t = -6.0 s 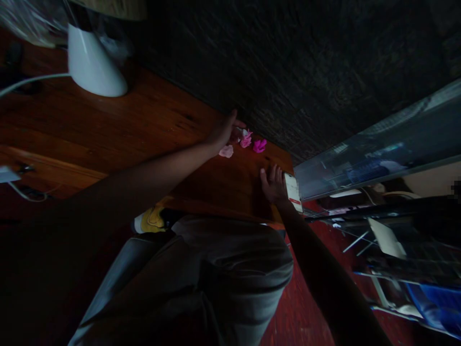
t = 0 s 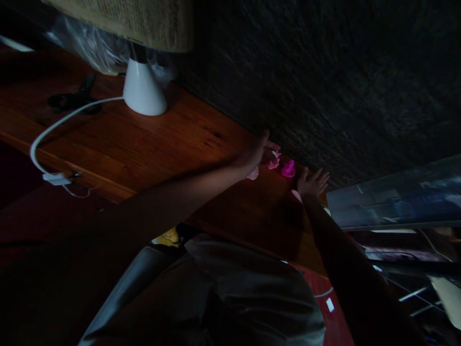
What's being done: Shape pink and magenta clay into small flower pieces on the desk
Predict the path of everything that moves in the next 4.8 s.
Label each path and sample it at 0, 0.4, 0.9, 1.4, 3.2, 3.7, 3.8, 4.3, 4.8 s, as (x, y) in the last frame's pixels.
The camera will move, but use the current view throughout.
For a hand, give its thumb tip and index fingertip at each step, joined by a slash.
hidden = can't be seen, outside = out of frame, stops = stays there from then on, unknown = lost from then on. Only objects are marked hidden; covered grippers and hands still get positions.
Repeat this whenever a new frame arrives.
pale pink clay roll: (297, 196) (298, 198) hidden hidden (304, 231) (304, 231) (304, 231) (296, 224) hidden
right hand: (304, 170)/(320, 169) (299, 173)/(313, 167) (280, 223)/(277, 206) (284, 214)/(281, 201) (293, 200)/(314, 181) (287, 172)/(302, 154) (285, 171)/(300, 154) (291, 202)/(297, 188) (283, 223)/(294, 202)

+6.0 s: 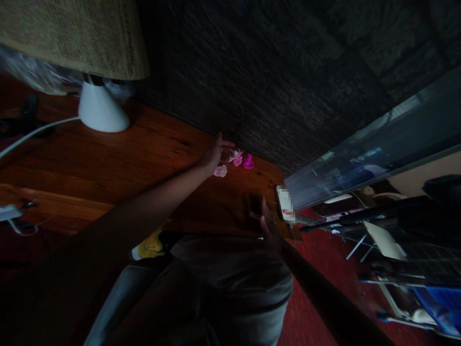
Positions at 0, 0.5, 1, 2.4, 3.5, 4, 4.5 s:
pale pink clay roll: hidden (255, 188) (256, 199) hidden (268, 203) (266, 220) hidden
right hand: (260, 218)/(264, 198) (256, 172)/(265, 157) (259, 190)/(266, 174) (246, 193)/(254, 178) (237, 184)/(246, 172) (232, 225)/(234, 203) (245, 205)/(241, 200)

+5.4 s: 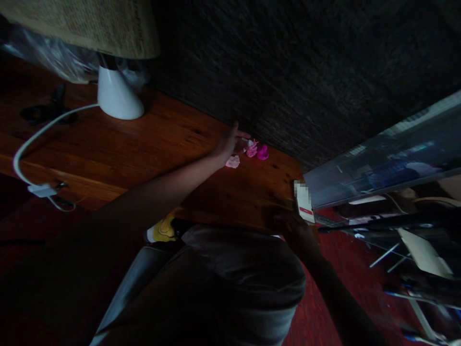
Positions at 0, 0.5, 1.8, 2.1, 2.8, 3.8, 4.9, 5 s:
pale pink clay roll: hidden hidden (260, 155) (264, 156) (260, 157) (260, 156) (259, 145) (256, 146)
left hand: (236, 117)/(250, 137) (234, 116)/(249, 138) (267, 163)/(259, 165) (268, 153)/(262, 163) (265, 149)/(250, 162) (266, 145)/(255, 162) (260, 138)/(257, 144) (260, 137)/(256, 144)

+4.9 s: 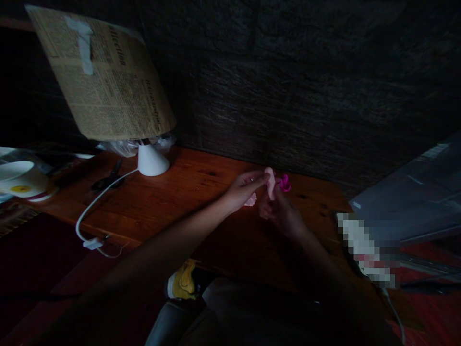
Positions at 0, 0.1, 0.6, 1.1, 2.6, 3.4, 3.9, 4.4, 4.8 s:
pale pink clay roll: (270, 183) (268, 184) (271, 182) (281, 198) hidden hidden hidden (306, 269) hidden
left hand: (269, 175)/(269, 180) (269, 175)/(269, 181) (276, 184)/(276, 185) (284, 199)/(285, 199) (248, 156)/(262, 176) (243, 154)/(261, 177) stops
right hand: (276, 183)/(267, 201) (272, 186)/(265, 200) (263, 194)/(257, 203) (276, 203)/(271, 186) (264, 225)/(273, 202) (260, 239)/(270, 214) (268, 257)/(277, 225) (267, 305)/(272, 259) (266, 229)/(270, 211)

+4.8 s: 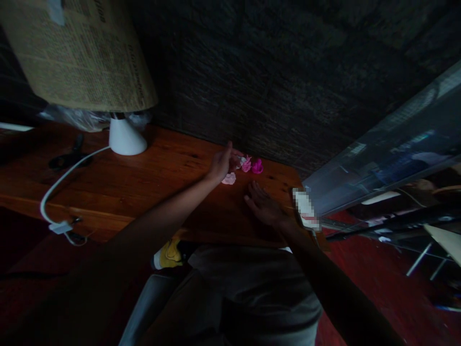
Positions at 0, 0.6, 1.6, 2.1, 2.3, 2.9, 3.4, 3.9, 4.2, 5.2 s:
pale pink clay roll: hidden hidden hidden (260, 200) (265, 195) (263, 194) (261, 194) (257, 221) (262, 222) (256, 183)
left hand: (227, 137)/(242, 158) (226, 137)/(241, 157) (229, 139)/(244, 159) (228, 139)/(244, 159) (229, 139)/(245, 159) (232, 140)/(246, 161) (232, 141)/(245, 162) (232, 141)/(247, 162) (234, 142)/(247, 162) (257, 181)/(261, 182)
right hand: (244, 201)/(246, 188) (265, 220)/(257, 208) (256, 207)/(259, 190) (256, 195)/(261, 181) (259, 181)/(272, 167) (246, 239)/(250, 213) (255, 188)/(261, 173) (260, 229)/(268, 200) (274, 232)/(267, 220) (265, 180)/(263, 174)

